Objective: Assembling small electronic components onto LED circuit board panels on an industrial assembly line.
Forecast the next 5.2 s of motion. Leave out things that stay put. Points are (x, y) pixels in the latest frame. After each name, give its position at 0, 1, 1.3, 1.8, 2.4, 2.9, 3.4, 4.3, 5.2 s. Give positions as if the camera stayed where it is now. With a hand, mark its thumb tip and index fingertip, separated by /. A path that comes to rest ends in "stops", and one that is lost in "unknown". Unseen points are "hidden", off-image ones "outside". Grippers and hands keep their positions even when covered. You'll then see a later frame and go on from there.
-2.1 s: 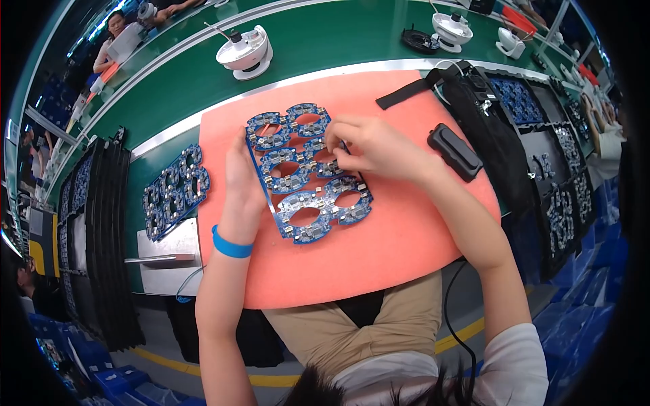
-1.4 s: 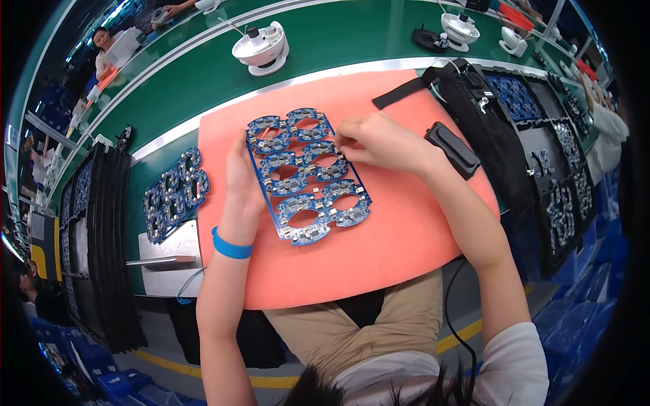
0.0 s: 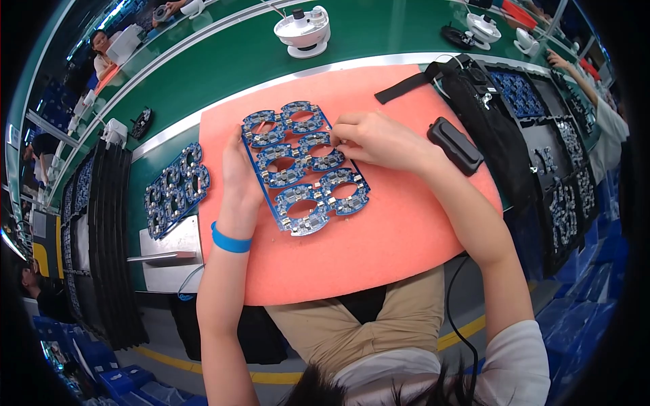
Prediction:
blue circuit board panel with six rings: (303, 164) (288, 159) stops
left hand: (241, 127)/(272, 118) (223, 130)/(254, 115) (223, 130)/(255, 117) (225, 131)/(253, 119) (224, 128)/(253, 117) (226, 129)/(254, 117) (230, 127)/(260, 116) stops
right hand: (346, 149)/(343, 140) (354, 168)/(346, 156) (356, 174)/(349, 161) (352, 170)/(357, 159) (354, 176)/(344, 164) (345, 188)/(338, 181) (331, 182)/(322, 172) (333, 190)/(325, 182) (321, 200)/(321, 193)

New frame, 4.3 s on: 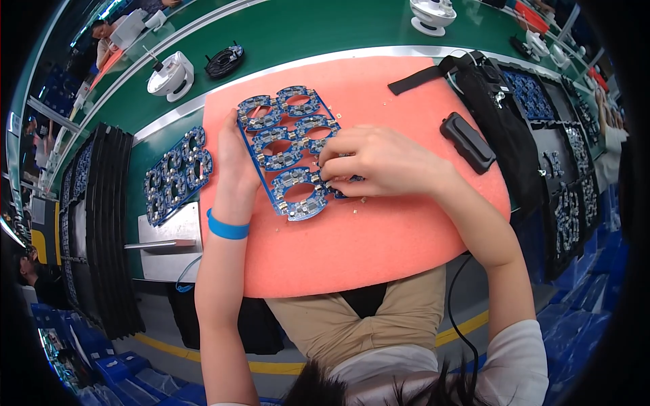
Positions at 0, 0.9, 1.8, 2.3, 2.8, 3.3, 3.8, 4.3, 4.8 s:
blue circuit board panel with six rings: (300, 148) (297, 148) (291, 118) (301, 84) (289, 97) (294, 118) (274, 118) (310, 87) (309, 94)
left hand: (237, 111)/(267, 101) (240, 110)/(270, 99) (225, 113)/(250, 88) (259, 105)/(278, 96) (270, 107)/(283, 96) (252, 114)/(270, 91) (259, 108)/(272, 86) (255, 99)/(276, 78) (245, 98)/(270, 77)
right hand: (342, 180)/(335, 171) (330, 190)/(330, 183) (353, 100)/(349, 104) (355, 98)/(352, 83) (359, 119)/(347, 106) (338, 152)/(327, 148) (339, 151)/(319, 145) (384, 79)/(372, 77) (378, 82)/(363, 88)

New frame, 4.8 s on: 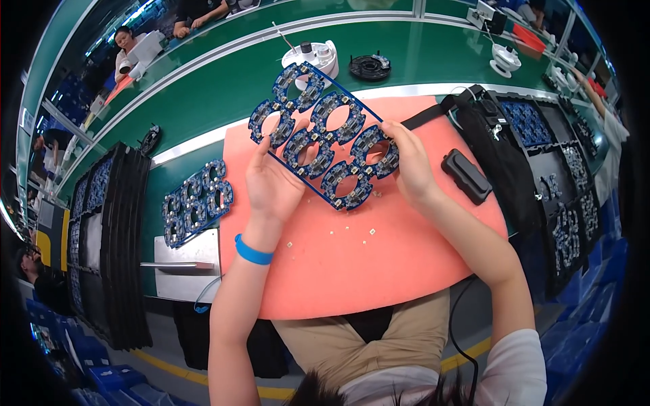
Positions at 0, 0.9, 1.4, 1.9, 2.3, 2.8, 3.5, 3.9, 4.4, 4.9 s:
blue circuit board panel with six rings: (324, 136) (332, 134) (163, 197) (149, 231) (143, 230) (141, 234) (140, 237) (141, 240) (165, 230) (167, 232)
left hand: (266, 136)/(288, 118) (251, 143)/(274, 122) (300, 149)/(299, 130) (334, 151)/(336, 148) (324, 147)/(331, 144) (327, 149)/(329, 147) (331, 154)/(333, 151) (332, 158)/(333, 152) (330, 164)/(330, 160) (336, 165)/(335, 161)
right hand: (386, 124)/(372, 130) (391, 117)/(376, 122) (186, 134)/(189, 149) (142, 190)/(150, 196) (136, 191)/(145, 194) (133, 199)/(142, 199) (134, 204)/(144, 203) (135, 205)/(145, 208) (164, 190)/(174, 194) (174, 190)/(183, 181)

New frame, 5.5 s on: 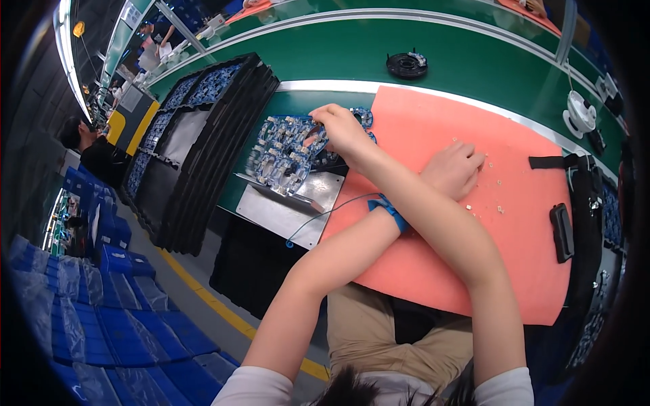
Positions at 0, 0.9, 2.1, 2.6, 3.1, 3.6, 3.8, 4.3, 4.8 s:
blue circuit board panel with six rings: (290, 152) (393, 87) (412, 103) (411, 102) (411, 103) (412, 103) (410, 102) (396, 100) (361, 94)
thin circuit board edge strip: (272, 190) (272, 190) (274, 189) (276, 191) (276, 189) (276, 189) (274, 190) (274, 142) (465, 101)
left hand: (473, 169)/(475, 166) (336, 91)/(366, 74) (392, 96)/(394, 78) (391, 98)/(393, 80) unknown
right hand: (314, 112)/(309, 115) (426, 55)/(416, 55) (302, 201)/(300, 198) (315, 196)/(309, 191) (319, 197)/(316, 194) (314, 198)/(312, 193) (314, 200)/(312, 193) (342, 149)/(338, 146) (487, 113)/(483, 109)

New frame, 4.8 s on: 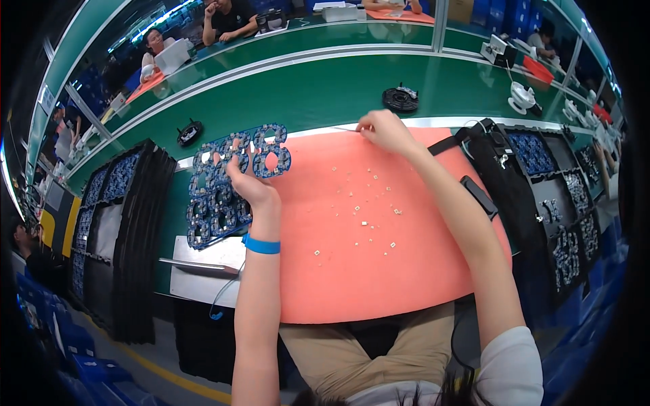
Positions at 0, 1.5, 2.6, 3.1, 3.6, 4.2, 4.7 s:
blue circuit board panel with six rings: (241, 157) (252, 156) (280, 162) stops
thin circuit board edge strip: (339, 128) (360, 157) (387, 151) (379, 160) (378, 168) (376, 178) (381, 172)
left hand: (231, 159)/(218, 150) (253, 150)/(237, 139) (279, 152)/(269, 143) stops
right hand: (363, 130)/(359, 127) (399, 155)/(395, 151) (418, 173)/(416, 169) (415, 183)/(411, 177) (414, 191)/(410, 186) (414, 201)/(408, 194) (413, 198)/(411, 192)

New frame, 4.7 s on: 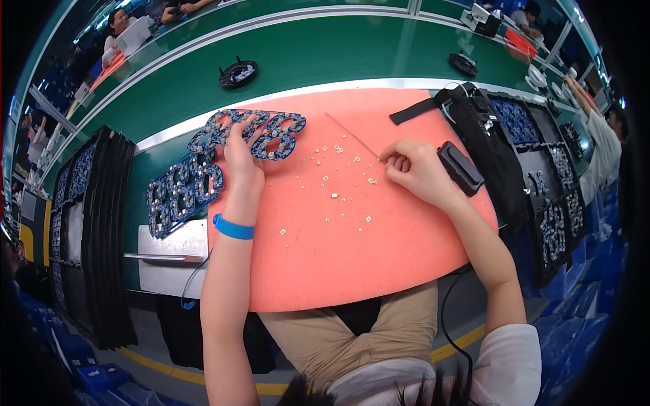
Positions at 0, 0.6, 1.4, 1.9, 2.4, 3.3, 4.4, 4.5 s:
blue circuit board panel with six rings: (247, 134) (248, 134) (248, 133) (245, 131) (251, 127) (260, 122) stops
thin circuit board edge strip: (354, 137) (348, 146) (325, 189) (319, 170) (298, 187) (320, 221) (327, 236) (321, 238)
bunch of small circuit board scraps: (337, 179) (337, 179) (331, 196) (329, 205) (329, 205) (325, 222) (321, 236) (320, 238)
left hand: (244, 124)/(233, 115) (242, 122)/(235, 114) (231, 119)/(244, 111) (226, 117)/(239, 110) (230, 113)/(242, 109) (251, 109)/(253, 102) (258, 105)/(249, 93) (259, 105)/(253, 94)
right hand: (392, 166)/(389, 159) (390, 173)/(383, 166) (379, 201)/(371, 194) (374, 179)/(367, 174) (352, 179)/(344, 175) (374, 207)/(367, 202) (377, 244)/(368, 238) (376, 246)/(367, 240)

